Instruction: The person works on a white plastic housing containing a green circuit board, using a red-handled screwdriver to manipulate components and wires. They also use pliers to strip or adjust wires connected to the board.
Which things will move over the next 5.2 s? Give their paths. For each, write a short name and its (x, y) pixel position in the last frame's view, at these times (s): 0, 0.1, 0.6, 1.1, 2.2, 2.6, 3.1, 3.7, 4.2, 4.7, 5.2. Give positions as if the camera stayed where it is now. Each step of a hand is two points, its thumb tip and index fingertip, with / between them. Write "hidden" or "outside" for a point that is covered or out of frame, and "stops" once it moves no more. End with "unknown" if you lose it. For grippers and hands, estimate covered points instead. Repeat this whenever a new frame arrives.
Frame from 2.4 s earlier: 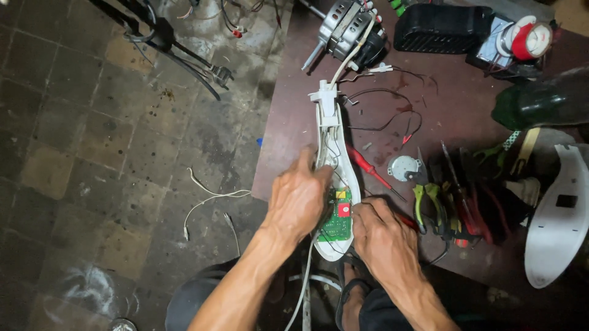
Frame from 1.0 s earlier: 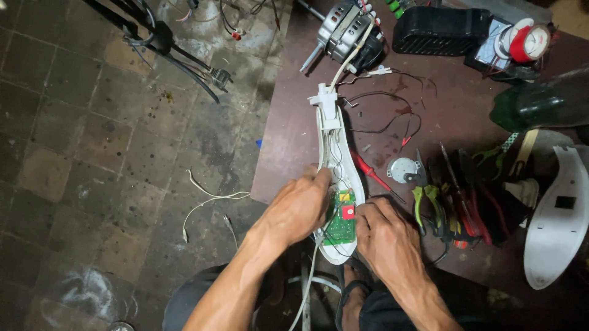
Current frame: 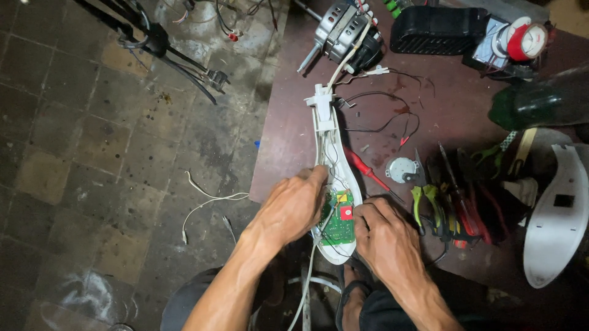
left hand: (313, 194)/(320, 192) (317, 190)/(321, 189) (310, 183)/(339, 169) (307, 200)/(330, 180) (344, 194)/(350, 185) (342, 195)/(348, 195) (335, 208)/(350, 201) (332, 181)/(343, 184) (318, 182)/(339, 164) (310, 193)/(302, 169) (309, 193)/(317, 199)
right hand: (361, 218)/(357, 214) (360, 217)/(358, 215) (361, 219)/(357, 213) (359, 222)/(362, 210) (359, 218)/(361, 211) (359, 220)/(357, 212) (355, 219)/(358, 209) (357, 211)/(356, 199) (352, 215)/(346, 210) (353, 206)/(351, 203) (355, 207)/(355, 202)

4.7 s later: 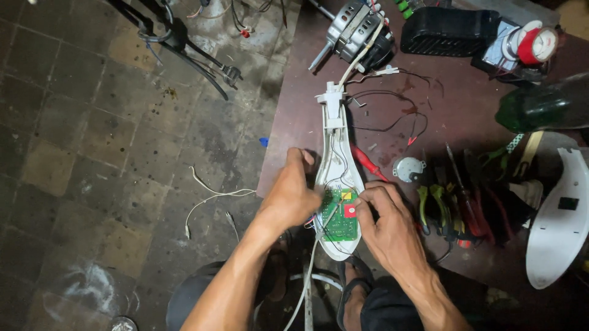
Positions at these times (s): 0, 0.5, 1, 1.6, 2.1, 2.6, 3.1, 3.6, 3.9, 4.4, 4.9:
left hand: (319, 190)/(312, 166) (318, 190)/(326, 195) (327, 191)/(327, 190) (319, 197)/(315, 192) (322, 201)/(318, 190) (324, 204)/(323, 188) (303, 175)/(309, 170) (287, 173)/(285, 186) (288, 192)/(292, 162) (299, 209)/(299, 198) (304, 213)/(295, 198)
right hand: (361, 204)/(359, 201) (363, 205)/(363, 200) (365, 206)/(364, 202) (357, 208)/(358, 205) (403, 176)/(430, 149) (416, 151)/(437, 126) (403, 211)/(401, 219) (382, 219)/(379, 216) (381, 229)/(380, 210) (361, 268)/(359, 260) (348, 268)/(346, 259)

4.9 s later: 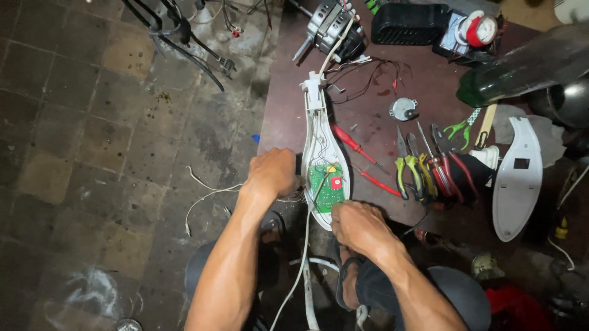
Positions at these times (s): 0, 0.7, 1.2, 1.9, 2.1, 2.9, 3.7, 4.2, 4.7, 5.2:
thin black wire: (325, 216) (330, 194) (336, 190) (345, 189) (346, 187) (356, 179) (355, 178) (354, 184) stops
left hand: (296, 182)/(287, 172) (301, 198)/(294, 188) (303, 198)/(293, 186) (301, 197)/(291, 186) (297, 195)/(288, 188) (356, 183)/(357, 185) (351, 182)/(351, 189) (354, 187)/(351, 189) stops
right hand: (337, 232)/(336, 226) (344, 202)/(341, 200) (358, 191)/(352, 187) (367, 180)/(366, 162) (371, 180)/(369, 164) (365, 175)/(361, 174) (364, 178)/(362, 157) (360, 181)/(358, 182) (357, 179)/(358, 180) (361, 179)/(360, 180)

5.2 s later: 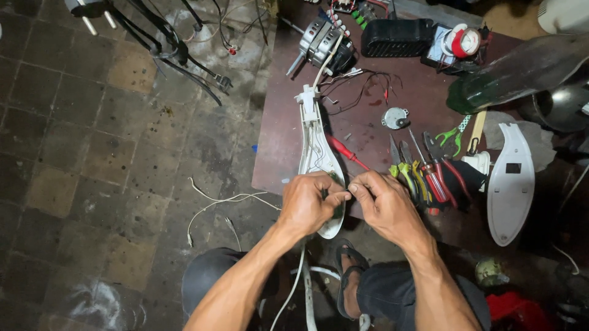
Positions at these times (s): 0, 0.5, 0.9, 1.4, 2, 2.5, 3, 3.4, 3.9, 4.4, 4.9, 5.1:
thin black wire: (349, 190) (348, 186) (349, 191) (347, 189) (349, 186) (348, 188) (349, 186) (348, 184) (346, 192) (344, 187) (338, 179) (346, 167)
left hand: (349, 196)/(343, 197) (348, 195)/(339, 197) (350, 194)/(351, 196) (346, 197)/(339, 198) (346, 194)/(340, 194) (345, 191)/(346, 192) (344, 192)/(341, 195) (344, 192)/(340, 190) (344, 195)/(343, 196) (245, 144)/(263, 164) (309, 198)/(308, 201) (308, 189)/(308, 194)
right hand: (354, 187)/(353, 188) (363, 181)/(361, 161) (353, 186)/(351, 187) (355, 186)/(357, 186) (353, 190)/(346, 177) (353, 186)/(354, 189) (362, 178)/(367, 189) (353, 193)/(359, 168) (352, 189)/(351, 188) (362, 178)/(364, 188) (367, 168)/(363, 174) (382, 161)/(375, 166)

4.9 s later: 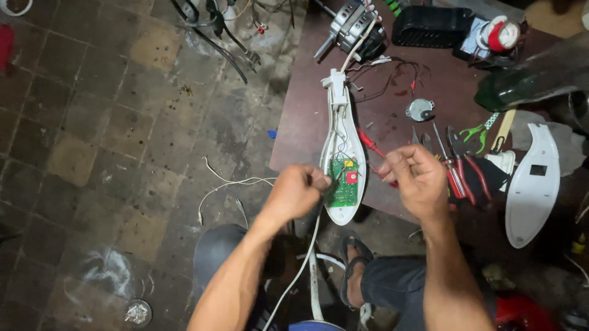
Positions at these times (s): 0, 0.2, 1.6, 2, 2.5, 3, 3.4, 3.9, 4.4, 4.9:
thin black wire: (361, 163) (370, 152) (348, 200) (356, 190) (350, 183) (353, 191) (353, 192) (355, 194) (357, 190) (355, 189)
white power cord: (311, 247) (316, 249) (315, 270) (321, 270) (320, 264) stops
left hand: (328, 181)/(327, 184) (330, 171)/(328, 176) (353, 213)/(355, 200) (347, 199)/(346, 204) (339, 188)/(340, 193) (351, 194)/(357, 194) (355, 200)/(352, 197) (358, 203)/(354, 197) (359, 194)/(361, 196) (359, 199)/(353, 192)
right hand: (392, 154)/(386, 160) (408, 148)/(400, 153) (350, 203)/(351, 205) (362, 189)/(362, 190) (355, 192)/(353, 176) (359, 187)/(352, 189) (360, 187)/(356, 190) (362, 188)/(358, 194) (364, 187)/(363, 194) (364, 187)/(361, 188)

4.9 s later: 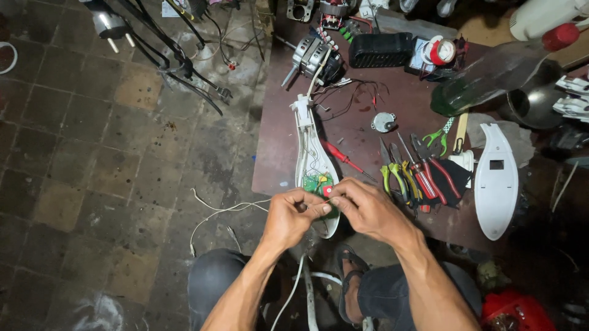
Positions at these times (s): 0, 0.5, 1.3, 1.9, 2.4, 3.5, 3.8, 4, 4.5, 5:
thin black wire: (328, 201) (327, 203) (326, 206) (328, 200) (326, 201) (328, 188) (321, 191) (320, 187) (319, 184) (318, 180)
white power cord: (299, 274) (300, 271) (299, 274) (297, 272) (299, 273) (299, 263) (299, 264) (299, 269) (303, 262) (300, 264)
left hand: (333, 210)/(327, 204) (331, 210)/(328, 207) (329, 211)/(321, 206) (330, 206)/(324, 202) (328, 206)/(327, 204) (281, 171)/(309, 184) (271, 171)/(312, 183) (317, 192)/(319, 179) (311, 185)/(311, 183) (306, 181)/(310, 176)
right hand: (335, 198)/(333, 199) (331, 200)/(325, 201) (330, 205)/(329, 207) (336, 195)/(331, 187) (330, 196)/(329, 201) (341, 185)/(346, 188) (316, 202)/(318, 184) (326, 194)/(320, 182) (407, 176)/(404, 172) (407, 188)/(408, 175)

